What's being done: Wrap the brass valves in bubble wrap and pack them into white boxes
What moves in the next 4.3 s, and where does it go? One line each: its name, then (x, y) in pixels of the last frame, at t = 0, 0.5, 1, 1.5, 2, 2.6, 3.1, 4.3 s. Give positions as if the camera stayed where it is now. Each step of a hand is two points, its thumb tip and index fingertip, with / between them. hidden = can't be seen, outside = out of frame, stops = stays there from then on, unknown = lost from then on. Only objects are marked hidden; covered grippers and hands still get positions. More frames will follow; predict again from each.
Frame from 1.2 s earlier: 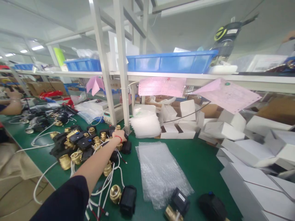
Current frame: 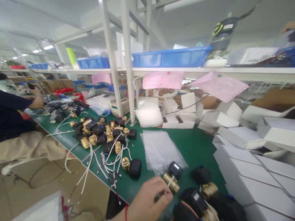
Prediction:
brass valve with black actuator and blue knob: hidden hidden (181, 220) (174, 219) (176, 217) (173, 211) (174, 210) (153, 189)
left hand: (168, 194)/(169, 195) (135, 156)/(137, 151) (152, 180)/(154, 170) outside/(173, 200) outside/(174, 198) (171, 219)/(168, 195) (168, 199)/(168, 197) (156, 182)/(163, 188)

